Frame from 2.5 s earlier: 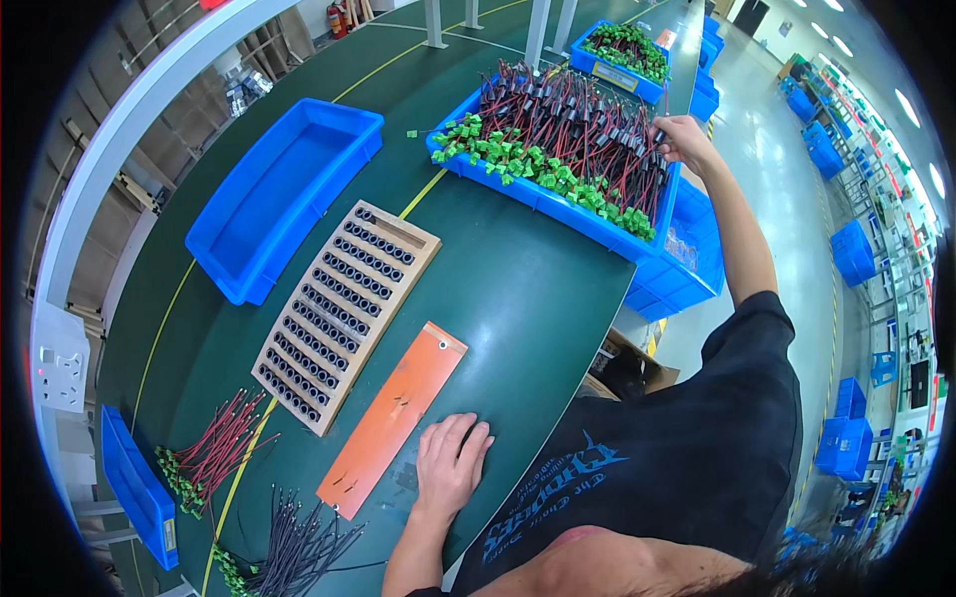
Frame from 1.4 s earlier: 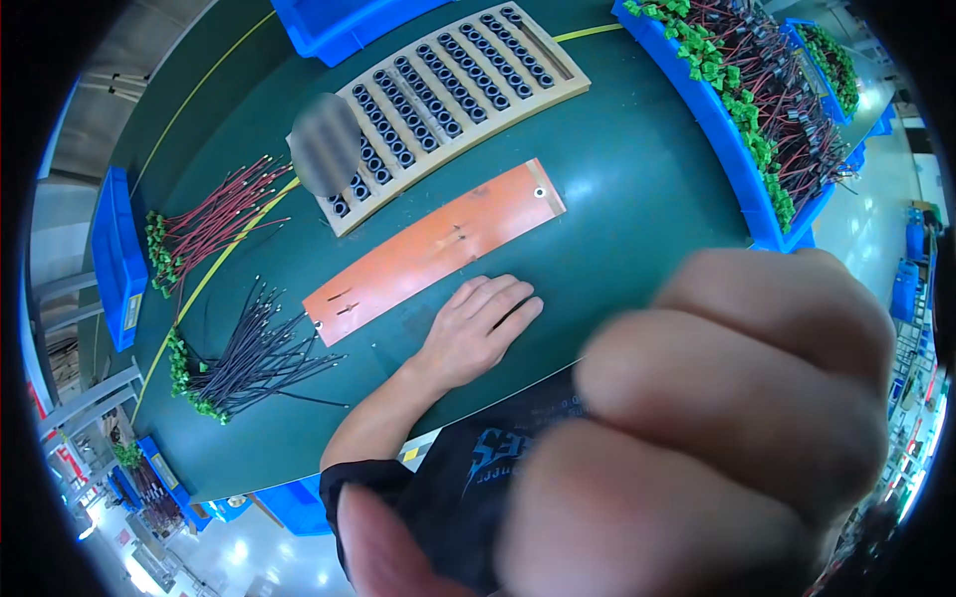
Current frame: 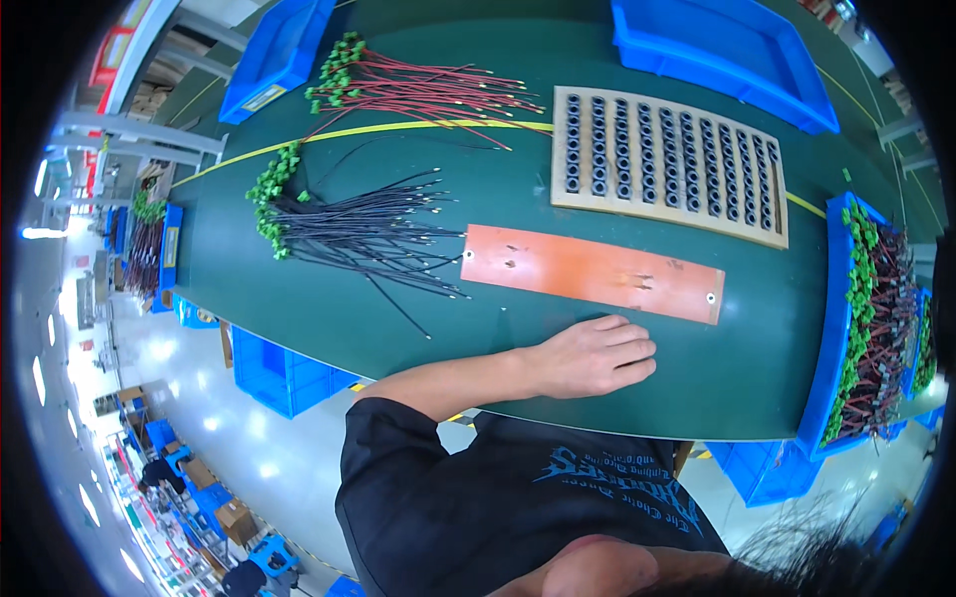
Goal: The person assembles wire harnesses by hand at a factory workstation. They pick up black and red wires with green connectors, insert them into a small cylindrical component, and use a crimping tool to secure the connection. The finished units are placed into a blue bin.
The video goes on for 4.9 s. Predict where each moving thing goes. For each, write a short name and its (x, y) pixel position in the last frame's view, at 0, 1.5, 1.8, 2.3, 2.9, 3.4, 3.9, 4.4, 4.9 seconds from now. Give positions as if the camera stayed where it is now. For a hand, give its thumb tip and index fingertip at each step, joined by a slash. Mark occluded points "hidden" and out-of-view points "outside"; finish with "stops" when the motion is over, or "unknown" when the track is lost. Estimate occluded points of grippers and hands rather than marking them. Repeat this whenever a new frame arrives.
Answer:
red and black wire pair with green connectors: hidden hidden (389, 103) (401, 79) (246, 81) (194, 96) (553, 261) (554, 271) (563, 269)
small black cylindrical ferrite core: hidden hidden hidden hidden (769, 155) (799, 174) (690, 283) (680, 280) (685, 276)
left hand: (624, 371)/(647, 358) (388, 151)/(402, 130) (407, 115)/(412, 105) (409, 90)/(408, 83) (247, 75)/(253, 72) (180, 87)/(186, 90) (564, 266)/(560, 262) (592, 284)/(592, 275) (606, 281)/(606, 275)
right hand: (612, 515)/(610, 512) (608, 490)/(606, 489) (606, 482)/(604, 482) (734, 437)/(732, 443) (772, 163)/(777, 153) (793, 172)/(796, 161) (674, 284)/(677, 245) (670, 283)/(665, 259) (692, 273)/(678, 251)

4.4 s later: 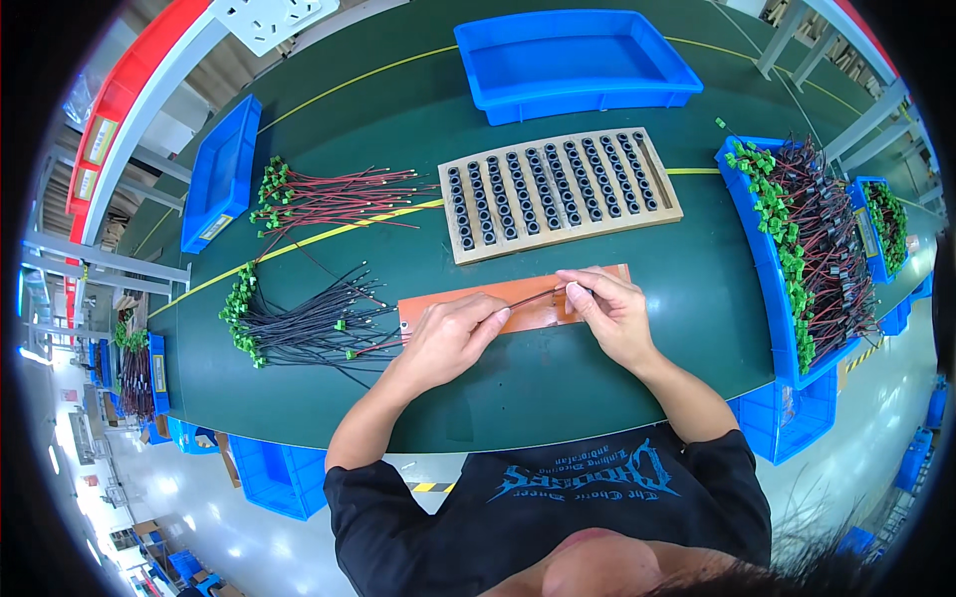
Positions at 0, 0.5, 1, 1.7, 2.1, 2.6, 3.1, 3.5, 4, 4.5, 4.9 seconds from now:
red and black wire pair with green connectors: (469, 318) (475, 313) (474, 315) (470, 323) (478, 320) (544, 302) (541, 299) (529, 305) (531, 312) stops
small black cylindrical ferrite core: (578, 287) (583, 282) (588, 275) (557, 301) (556, 299) (538, 305) (510, 300) (504, 305) (498, 312) stops
left hand: (503, 317)/(503, 312) (512, 311)/(515, 307) (515, 316)/(517, 312) (527, 316)/(530, 310) (538, 316)/(539, 309) (506, 323)/(504, 322) (436, 339)/(435, 310) (416, 325)/(419, 308) (414, 317)/(413, 297) (423, 320)/(413, 286) (421, 329)/(416, 307)
right hand: (570, 292)/(558, 274) (587, 277)/(570, 263) (598, 266)/(585, 252) (558, 306)/(564, 248) (576, 287)/(544, 265) (557, 290)/(525, 290) (520, 291)/(496, 286) (514, 299)/(492, 292) (511, 307)/(489, 298) (508, 310)/(488, 303) (507, 309)/(489, 306)

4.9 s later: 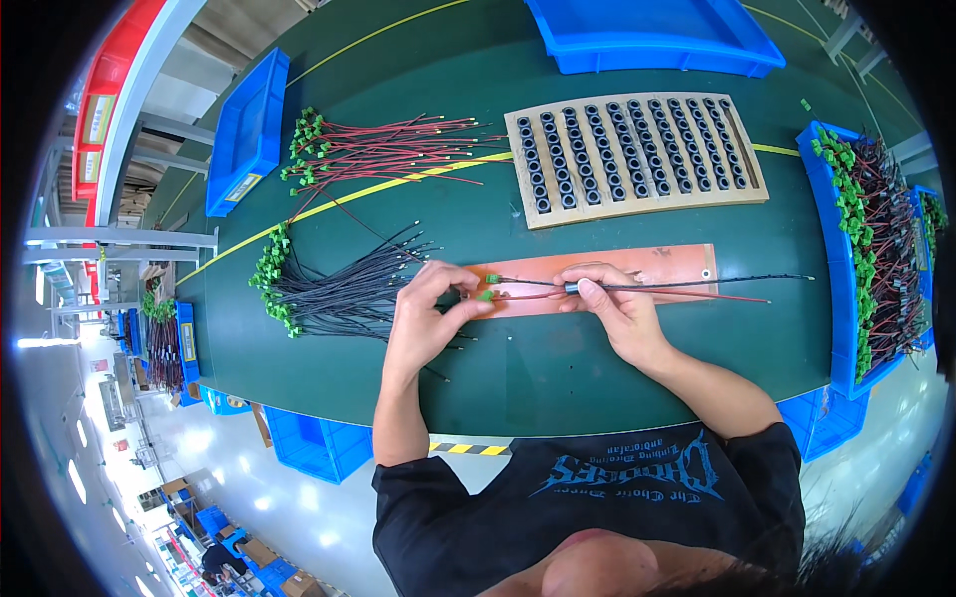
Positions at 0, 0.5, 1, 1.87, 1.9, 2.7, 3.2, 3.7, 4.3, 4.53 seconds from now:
red and black wire pair with green connectors: (615, 288) (614, 288) (614, 290) (611, 282) (608, 281) (576, 287) (541, 270) (555, 299) (593, 255) (595, 252)
small black cylindrical ferrite core: (574, 288) (571, 289) (569, 291) (567, 285) (563, 284) (564, 280) (565, 278) (579, 297) (622, 252) (624, 250)
left hand: (482, 301)/(477, 276) (485, 306)/(484, 276) (496, 307)/(495, 272) (495, 299)/(494, 276) (495, 298)/(494, 275) (548, 287)/(561, 255) (506, 235)/(520, 213) (563, 245)/(564, 228) (575, 241)/(576, 230) (580, 242)/(580, 233)
right hand: (583, 285)/(562, 280) (582, 287)/(567, 267) (580, 290)/(565, 277) (576, 285)/(557, 277) (576, 282)/(555, 276) (566, 267)/(563, 270) (567, 263)/(557, 271) (582, 300)/(571, 286) (620, 259)/(613, 244) (621, 258)/(612, 243)

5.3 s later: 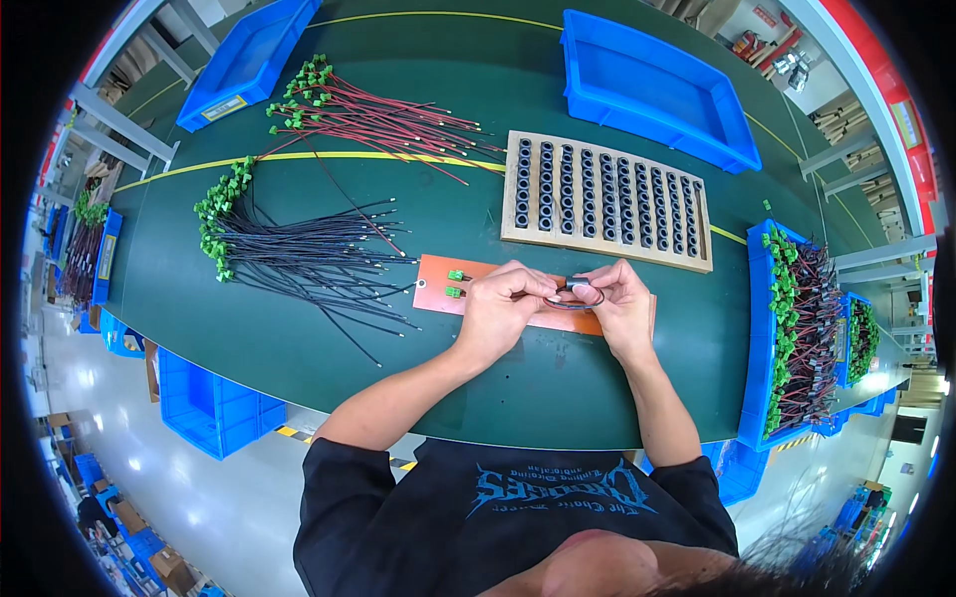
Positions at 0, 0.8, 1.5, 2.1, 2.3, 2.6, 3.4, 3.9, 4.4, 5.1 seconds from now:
small black cylindrical ferrite core: (577, 282) (574, 292) (566, 296) (559, 300) (557, 297) (558, 301) (558, 295) (557, 300) stops
left hand: (542, 293)/(552, 291) (555, 298)/(558, 298) (549, 301)/(551, 289) (570, 309)/(577, 292) (571, 306)/(575, 290) (576, 309)/(578, 295) (576, 296)/(578, 298) (573, 295)/(574, 297) (546, 328)/(543, 313) (550, 313)/(548, 292)
right hand: (576, 287)/(594, 284) (582, 299)/(584, 277) (613, 301)/(625, 297) (624, 314)/(625, 294) (623, 314)/(630, 287) (614, 290)/(605, 290) (611, 289)/(593, 286) (598, 298)/(591, 299) (602, 303)/(609, 309) (609, 305)/(618, 313)

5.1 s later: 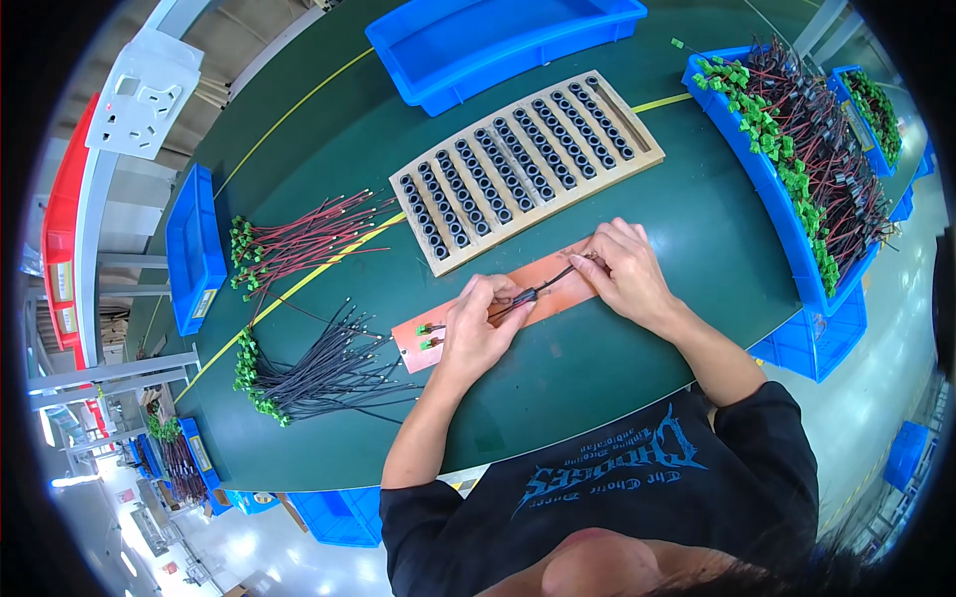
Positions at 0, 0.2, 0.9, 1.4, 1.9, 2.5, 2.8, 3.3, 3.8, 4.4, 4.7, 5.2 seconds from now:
red and black wire pair with green connectors: (517, 300) (518, 299) (527, 296) (521, 299) (521, 299) (538, 288) (541, 291) (530, 292) (520, 294) (505, 280) (509, 282) (549, 282)
small black cylindrical ferrite core: (524, 297) (526, 297) (531, 295) (527, 298) (526, 297) (532, 294) (534, 292) (539, 289) (526, 292) (510, 272) (513, 276) (550, 279)
left hand: (529, 305)/(511, 290) (529, 306)/(517, 290) (528, 305)/(525, 296) (529, 303)/(519, 293) (530, 301)/(521, 286) (580, 270)/(571, 271) (574, 272)/(571, 271) (523, 301)/(516, 295) (513, 302)/(512, 298) (494, 298)/(493, 291) (502, 310)/(517, 305) (539, 314)/(561, 313)
right hand: (578, 263)/(593, 264) (581, 260)/(600, 263) (581, 257)/(598, 261) (587, 257)/(603, 260) (587, 259)/(606, 262) (589, 254)/(603, 255) (585, 256)/(601, 258) (587, 262)/(592, 220) (524, 299)/(543, 266) (525, 292)/(524, 257) (531, 279)/(506, 243) (538, 283)/(515, 250)

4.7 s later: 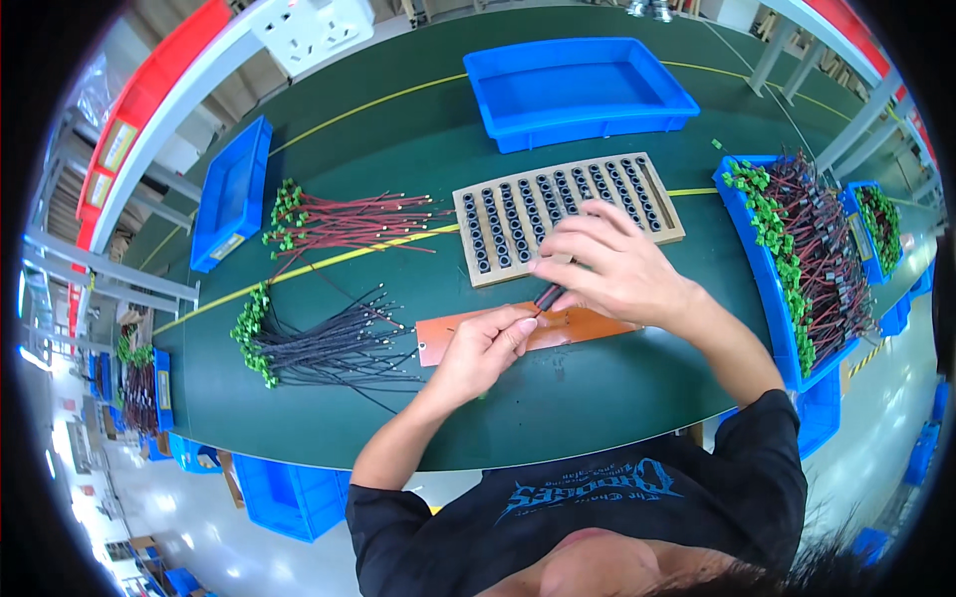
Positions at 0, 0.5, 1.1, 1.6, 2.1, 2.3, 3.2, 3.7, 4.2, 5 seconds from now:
red and black wire pair with green connectors: (544, 301) (569, 315) (582, 333) (584, 335) (795, 345) (852, 325) hidden hidden hidden hidden
small black cylindrical ferrite core: (548, 297) (571, 313) (582, 332) (585, 334) (827, 315) (862, 317) hidden hidden hidden hidden
red and black wire pair with green connectors: hidden hidden hidden hidden hidden hidden hidden (337, 310) (278, 341) (260, 342)
left hand: (529, 325)/(540, 326) (555, 340)/(572, 345) (570, 374)/(579, 378) (567, 377)/(576, 378) (560, 368)/(571, 351) (565, 373)/(575, 366) (590, 386)/(593, 379) (330, 295)/(339, 284) (259, 344)/(263, 337) (257, 339)/(255, 332)
right hand: (564, 301)/(555, 265) (563, 311)/(548, 282) (592, 277)/(571, 295) (616, 259)/(590, 274) (835, 288)/(814, 284) (877, 291)/(866, 292) (641, 162)/(638, 153) (641, 155)/(648, 155) stops

